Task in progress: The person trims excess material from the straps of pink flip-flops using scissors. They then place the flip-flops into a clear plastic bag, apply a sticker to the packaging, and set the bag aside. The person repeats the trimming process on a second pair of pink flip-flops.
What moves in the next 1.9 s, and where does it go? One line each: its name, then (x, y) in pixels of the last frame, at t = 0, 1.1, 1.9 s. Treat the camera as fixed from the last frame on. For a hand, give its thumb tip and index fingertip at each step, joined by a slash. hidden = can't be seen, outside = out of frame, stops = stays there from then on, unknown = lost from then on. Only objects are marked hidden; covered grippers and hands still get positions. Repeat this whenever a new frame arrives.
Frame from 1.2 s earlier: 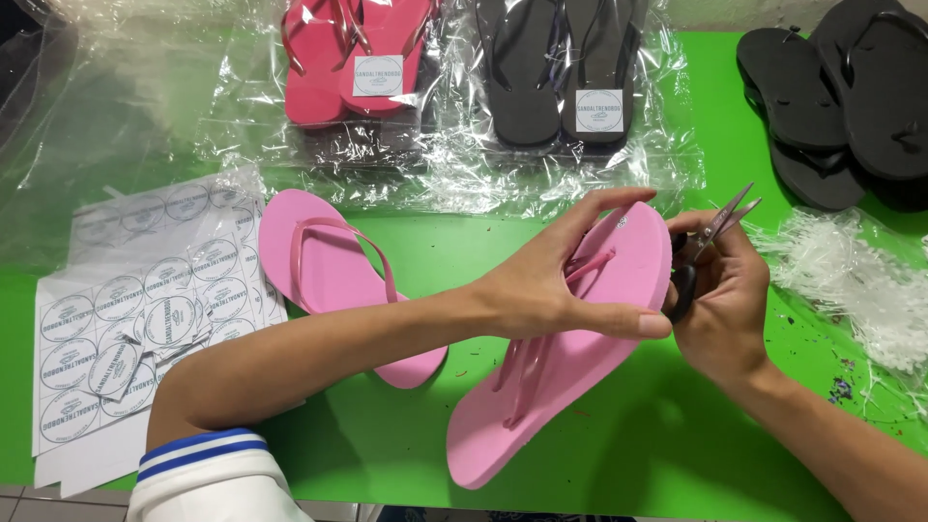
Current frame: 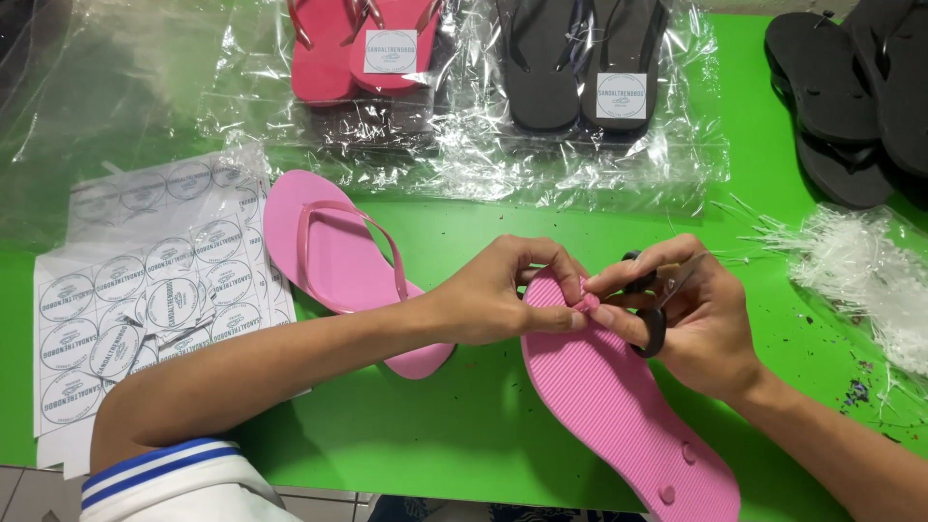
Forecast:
pink flip-flop: (621, 406) (590, 362) (591, 354)
black-handled scissors: (655, 297) (646, 288) (634, 276)
left hand: (586, 319)/(576, 302) (549, 279)/(555, 270) (544, 272)/(549, 267)
right hand: (603, 316)/(635, 271) (637, 342)/(618, 261) (649, 304)/(622, 254)

